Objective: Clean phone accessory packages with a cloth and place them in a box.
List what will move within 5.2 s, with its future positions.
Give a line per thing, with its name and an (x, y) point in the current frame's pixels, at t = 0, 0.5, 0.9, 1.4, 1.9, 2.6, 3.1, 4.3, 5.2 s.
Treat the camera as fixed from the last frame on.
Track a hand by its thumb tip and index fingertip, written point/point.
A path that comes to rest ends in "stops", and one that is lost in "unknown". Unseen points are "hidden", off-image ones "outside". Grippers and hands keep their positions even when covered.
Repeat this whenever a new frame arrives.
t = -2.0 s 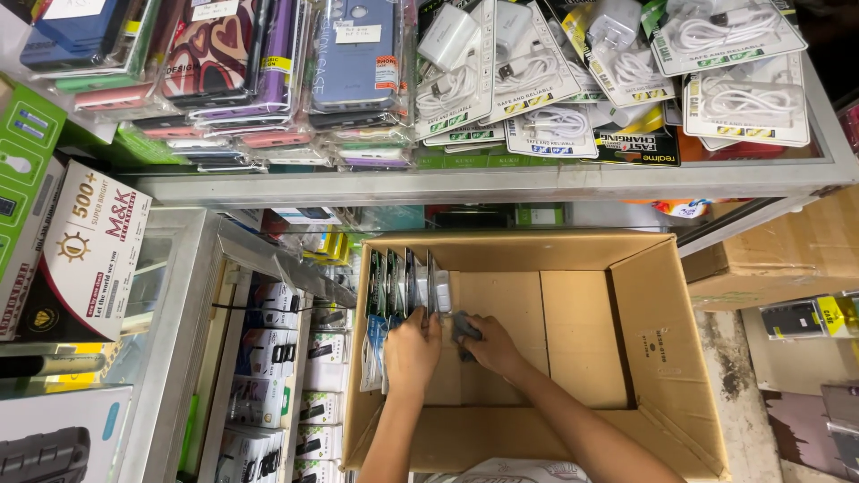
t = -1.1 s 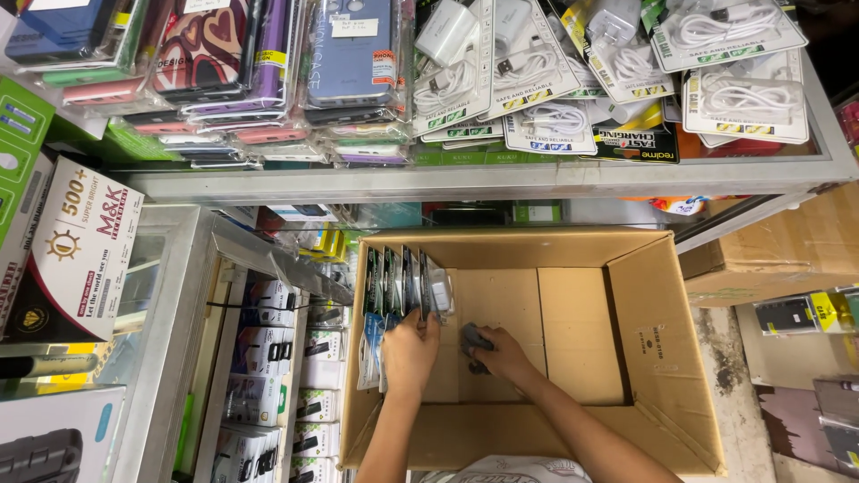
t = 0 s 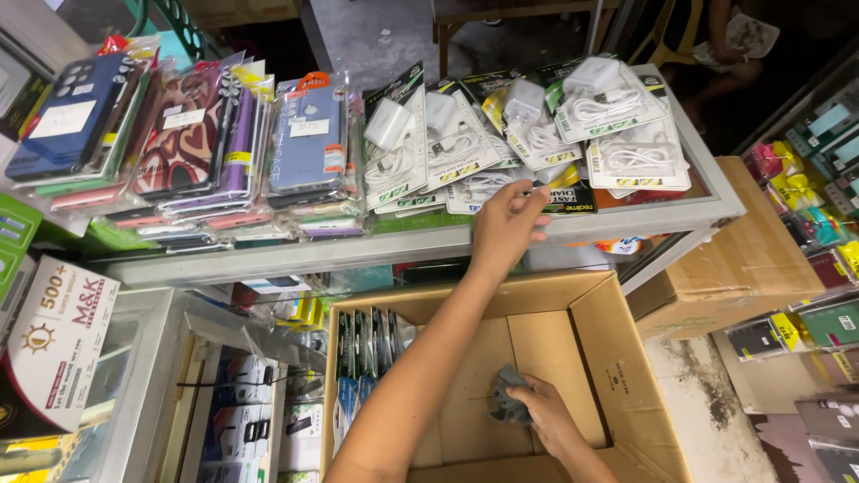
grey cleaning cloth: (509, 396) (509, 397) (505, 398) (504, 396) (554, 340) (524, 376) (469, 347) (508, 322) (470, 353)
yellow and black realme charger package: (526, 118) (530, 117) (526, 116) (506, 127) (501, 305) (468, 383) (478, 392) (464, 381) (470, 377)
left hand: (544, 189)/(538, 185) (540, 157)/(553, 174) (537, 161)/(550, 170) (495, 204)/(508, 212) (448, 367)/(466, 377) (423, 359)/(458, 350) (447, 347)/(502, 354) (434, 354)/(481, 349) (444, 346)/(474, 349)
right hand: (510, 390)/(501, 381) (511, 391)/(502, 385) (507, 393)/(498, 386) (505, 391)/(498, 385) (559, 322)/(543, 318) (510, 370)/(500, 359) (497, 371)/(462, 357) (527, 346)/(498, 324) (462, 378)/(458, 363)

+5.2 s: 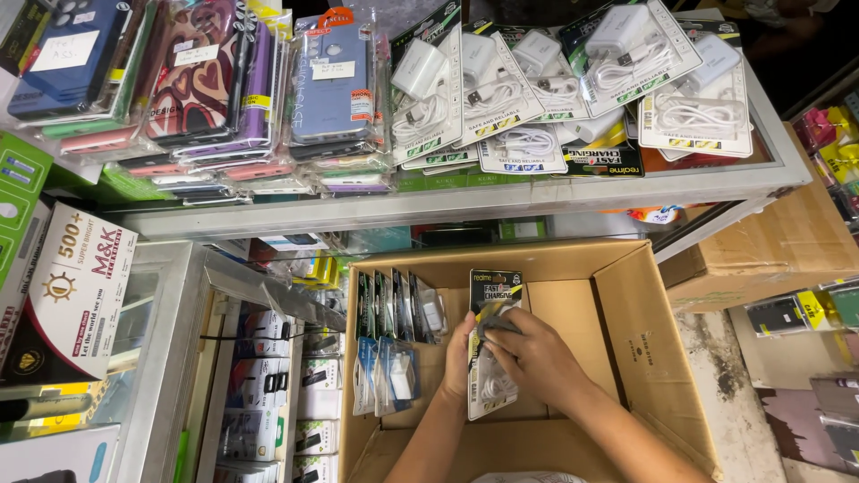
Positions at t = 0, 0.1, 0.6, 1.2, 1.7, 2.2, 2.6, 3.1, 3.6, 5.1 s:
grey cleaning cloth: (499, 323) (499, 326) (478, 337) (500, 369) (530, 349) (549, 313) (532, 313) (533, 305) (540, 296) (494, 349)
yellow and black realme charger package: (494, 345) (494, 344) (490, 313) (461, 312) (469, 319) (487, 333) (487, 342) (496, 351) (485, 341) (486, 327)
left hand: (469, 313)/(500, 318) (467, 310)/(502, 315) (458, 298)/(504, 296) (408, 290)/(469, 271) (420, 294)/(485, 277) (435, 304)/(485, 297) (444, 307)/(488, 308) (457, 313)/(511, 319) (448, 306)/(510, 307) (462, 297)/(501, 299)
right hand: (490, 348)/(487, 333) (496, 352)/(487, 337) (475, 369)/(480, 350) (509, 400)/(491, 369) (510, 381)/(518, 328) (539, 330)/(536, 296) (541, 341)/(519, 319) (543, 337)/(515, 314) (561, 322)/(521, 301) (503, 369)/(485, 357)

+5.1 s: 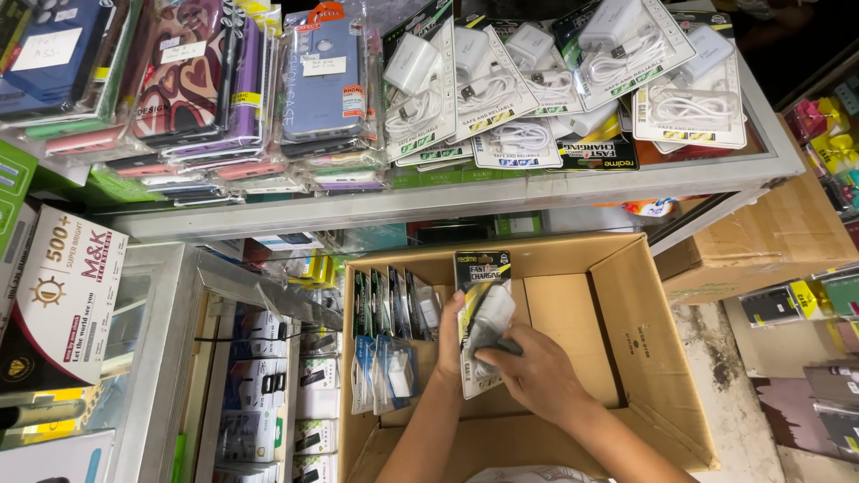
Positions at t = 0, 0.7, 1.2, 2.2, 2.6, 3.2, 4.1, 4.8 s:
grey cleaning cloth: (491, 343) (494, 346) (525, 313) (533, 301) (531, 313) (520, 341) (534, 310) (574, 286)
yellow and black realme charger package: (483, 322) (487, 327) (493, 326) (501, 330) (495, 328) (488, 324) (510, 356) (497, 343)
left hand: (459, 292)/(498, 293) (447, 295)/(491, 285) (450, 297)/(489, 290) (460, 295)/(500, 291) (457, 293)/(496, 289) (446, 295)/(507, 284) (473, 316)/(536, 323) (455, 308)/(528, 311)
right hand: (500, 364)/(482, 352) (492, 368)/(481, 345) (518, 329)/(516, 303) (510, 318)/(514, 283) (501, 345)/(526, 311) (501, 352)/(521, 354) (543, 333)/(524, 318) (572, 301)/(553, 282)

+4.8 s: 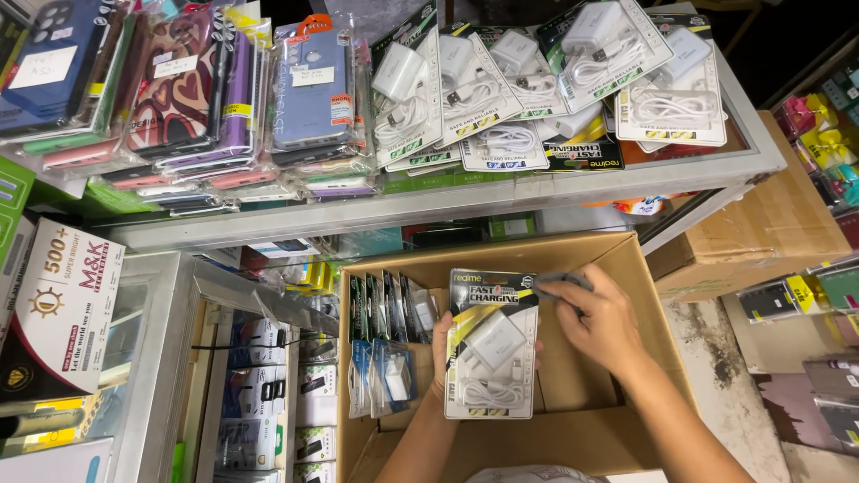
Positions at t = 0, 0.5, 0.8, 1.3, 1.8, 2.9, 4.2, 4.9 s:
grey cleaning cloth: (564, 284) (530, 314) (523, 337) (508, 356) (538, 350) (532, 352) (468, 359) (471, 360)
yellow and black realme charger package: (491, 343) (484, 337) (482, 330) (480, 338) (456, 326) (472, 330) (436, 316) (434, 315)
left hand: (449, 311)/(521, 311) (443, 305)/(483, 301) (438, 304)/(484, 297) (441, 308)/(485, 298) (418, 306)/(452, 299) (462, 362)/(470, 369) (448, 343)/(447, 360) (445, 345)/(444, 361)
right hand: (562, 300)/(543, 281) (529, 340)/(518, 309) (521, 364)/(512, 331) (506, 381)/(499, 365) (522, 352)/(524, 340) (527, 327)/(522, 326) (461, 352)/(456, 343) (464, 354)/(460, 347)

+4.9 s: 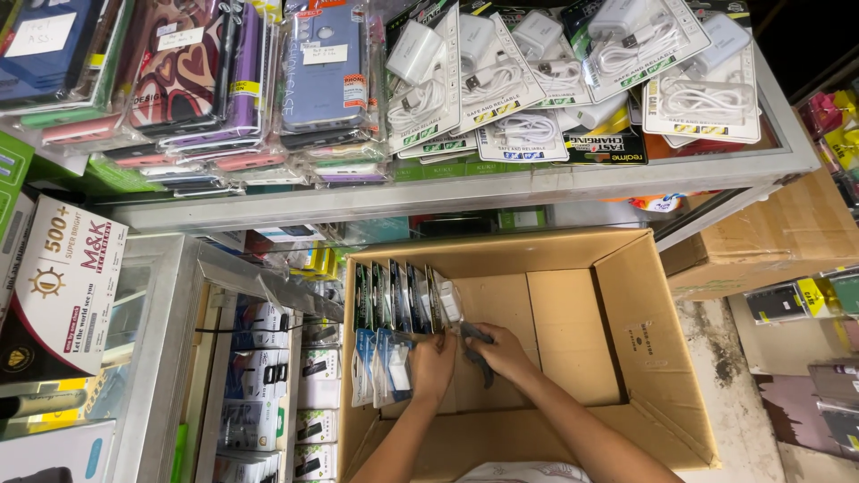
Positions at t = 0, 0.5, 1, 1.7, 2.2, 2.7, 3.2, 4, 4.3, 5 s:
grey cleaning cloth: (475, 346) (517, 324) (515, 339) (521, 339) (579, 304) (586, 338) (585, 312) (535, 295) (534, 290) (502, 310)
green and black charger package: (423, 72) (423, 72) (423, 72) (434, 58) (561, 214) (531, 309) (508, 341) (521, 353) (526, 352) (512, 300)
left hand: (450, 331)/(447, 347) (489, 340)/(488, 352) (426, 135)/(437, 131) (441, 140)/(444, 149) (517, 292)/(522, 297) (480, 315)/(511, 309) (459, 299)/(527, 303) (488, 303)/(546, 315) (494, 302)/(549, 322) (475, 289)/(523, 289)
right hand: (468, 340)/(464, 334) (505, 316)/(503, 307) (508, 323)/(502, 312) (511, 326)/(507, 317) (606, 262)/(578, 262) (576, 297)/(562, 286) (579, 307)/(568, 289) (558, 319)/(517, 305) (563, 318)/(515, 297) (497, 336)/(498, 300)

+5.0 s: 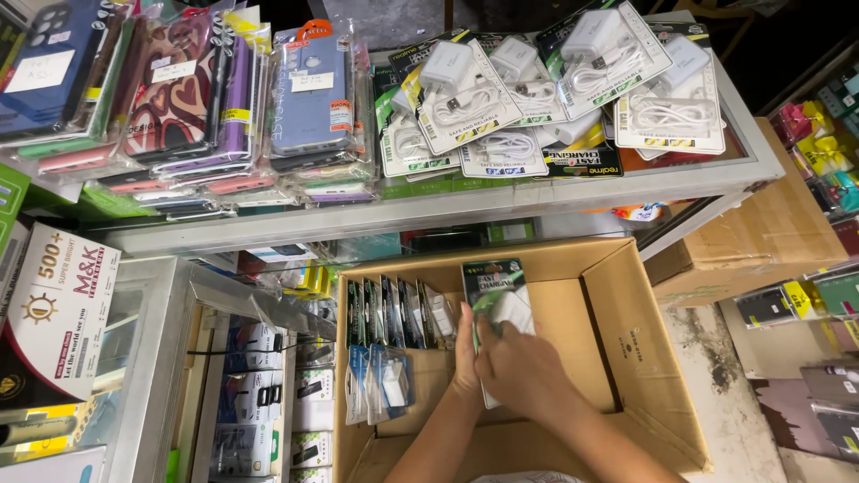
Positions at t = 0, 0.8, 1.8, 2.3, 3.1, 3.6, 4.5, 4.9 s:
grey cleaning cloth: (489, 326) (485, 331) (531, 310) (519, 323) (520, 327) (521, 330) (532, 311) (549, 323)
green and black charger package: (499, 315) (485, 298) (499, 325) (499, 327) (498, 330) (500, 330) (498, 331) (496, 336)
left hand: (462, 305)/(510, 304) (451, 293)/(500, 287) (484, 310)/(512, 311) (490, 310)/(510, 301) (489, 313)/(511, 311) (490, 314)/(508, 312) (454, 301)/(502, 298) (449, 304)/(495, 298)
right hand: (484, 352)/(485, 316) (475, 360)/(475, 326) (506, 336)/(517, 284) (504, 338)/(503, 309) (502, 356)/(505, 323) (510, 355)/(502, 332) (512, 348)/(516, 295) (520, 340)/(539, 324)

